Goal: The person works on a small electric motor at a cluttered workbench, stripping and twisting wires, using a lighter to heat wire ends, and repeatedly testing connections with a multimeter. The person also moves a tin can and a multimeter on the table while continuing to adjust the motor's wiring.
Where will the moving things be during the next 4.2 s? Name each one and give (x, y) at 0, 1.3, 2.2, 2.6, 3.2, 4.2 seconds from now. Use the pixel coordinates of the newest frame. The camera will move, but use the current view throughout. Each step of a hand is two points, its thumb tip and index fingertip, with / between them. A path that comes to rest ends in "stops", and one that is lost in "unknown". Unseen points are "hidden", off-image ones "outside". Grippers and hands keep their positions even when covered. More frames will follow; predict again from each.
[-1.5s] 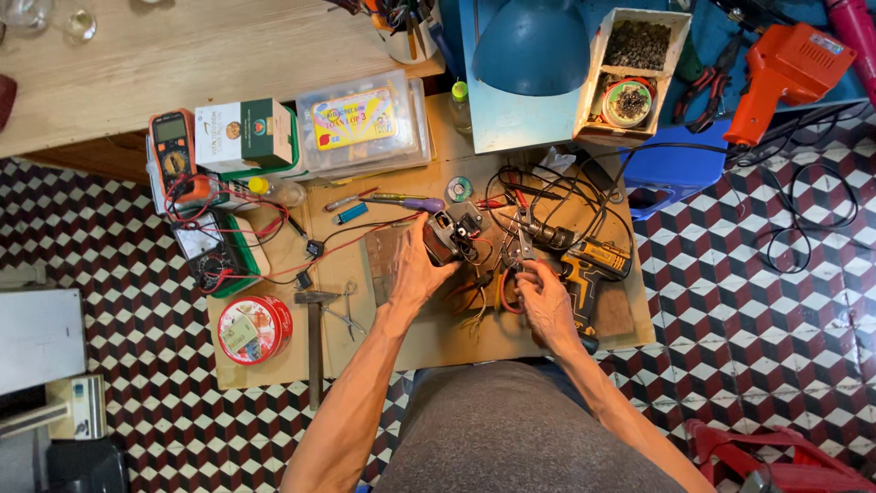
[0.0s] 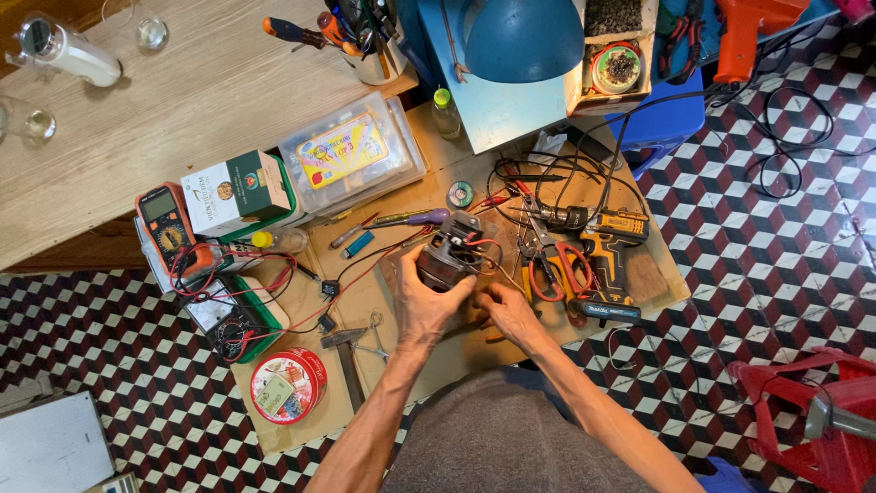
left hand: (471, 279)/(427, 249) (442, 268)/(419, 234) (439, 263)/(430, 234) (434, 256)/(432, 241) (453, 266)/(439, 244) (452, 263)/(436, 244)
right hand: (479, 296)/(477, 302) (495, 288)/(491, 270) (458, 234)/(461, 226) (463, 244)/(461, 233) (459, 242)/(459, 225) (478, 272)/(483, 258)

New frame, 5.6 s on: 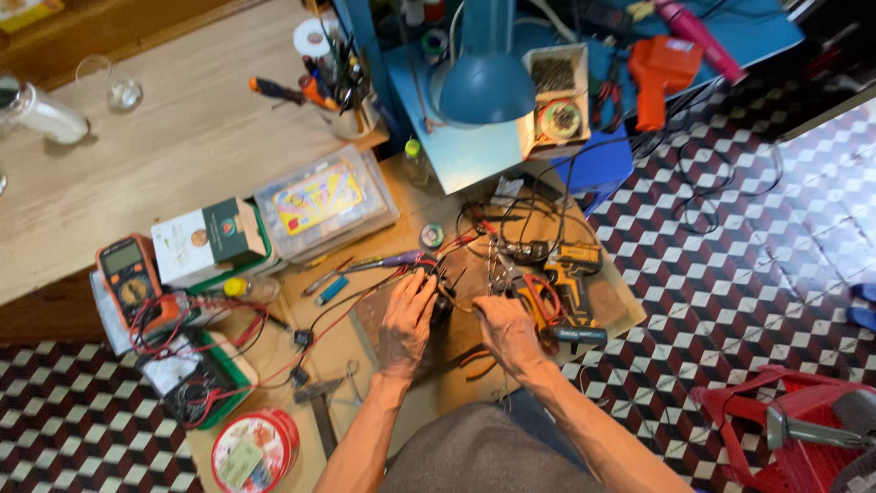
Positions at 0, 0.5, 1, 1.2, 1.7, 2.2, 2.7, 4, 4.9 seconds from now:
small electric motor with wire lead: (438, 294) (436, 294) (430, 290) (437, 291) (435, 290) (438, 292) (433, 287) (424, 287) (420, 283)
left hand: (433, 297)/(431, 278) (431, 297)/(429, 279) (435, 297)/(432, 278) (463, 306)/(436, 277) (463, 306)/(436, 277) (462, 308)/(439, 277) (457, 296)/(426, 273) (431, 283)/(412, 267) (437, 282)/(416, 264)
right hand: (480, 314)/(477, 302) (487, 333)/(483, 328) (501, 337)/(495, 327) (488, 325)/(486, 326) (485, 337)/(471, 344) (495, 341)/(494, 353) (496, 331)/(489, 340) (466, 303)/(466, 299) (490, 315)/(481, 322)

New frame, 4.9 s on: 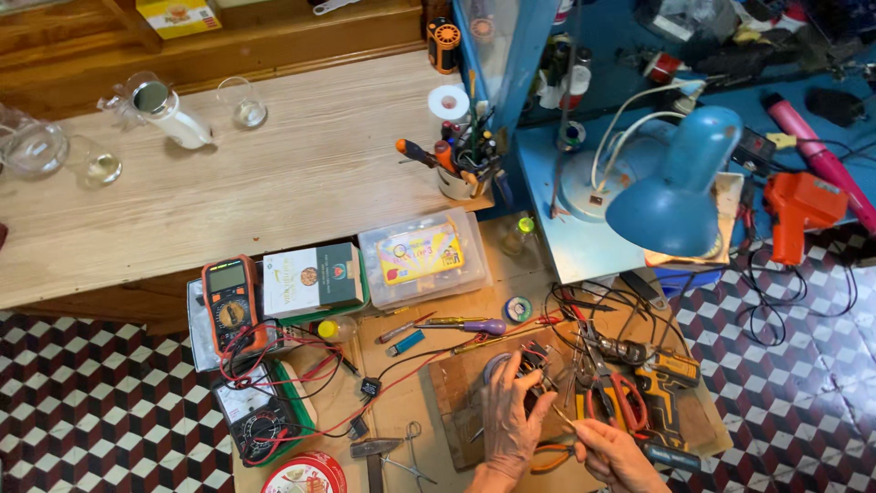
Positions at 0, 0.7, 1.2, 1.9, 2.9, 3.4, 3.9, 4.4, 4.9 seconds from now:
small electric motor with wire lead: (517, 379) (553, 384) (555, 390) (548, 385) (538, 386) stops
left hand: (553, 397)/(534, 373) (579, 400)/(562, 377) (578, 403)/(557, 381) (568, 396)/(548, 375) (625, 448)/(626, 448) (585, 409)/(591, 409) (576, 403)/(586, 405) (572, 400)/(583, 403) (564, 392)/(577, 395)
right hand: (584, 430)/(572, 433) (618, 432)/(607, 443) (679, 456)/(649, 472) outside outside outside outside/(656, 490) outside/(631, 492) outside

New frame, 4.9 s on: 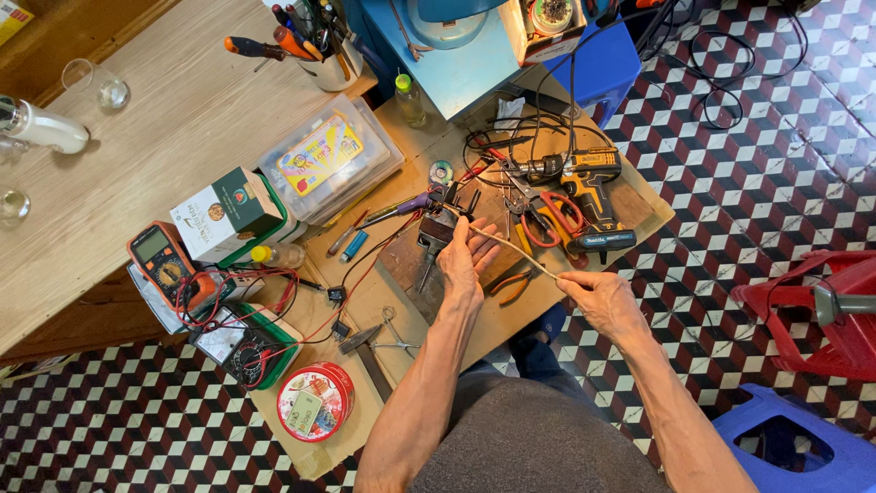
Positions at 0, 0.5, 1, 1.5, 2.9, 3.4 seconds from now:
left hand: (461, 220)/(483, 221) (513, 247)/(534, 252) (580, 269)/(598, 281) (581, 273)/(594, 278) (579, 283)/(589, 274) (586, 302)/(594, 295)
right hand: (562, 282)/(558, 279) (612, 248)/(574, 258) (658, 280)/(614, 283) (639, 279)/(606, 280) (620, 285)/(612, 274) (628, 291)/(623, 280)

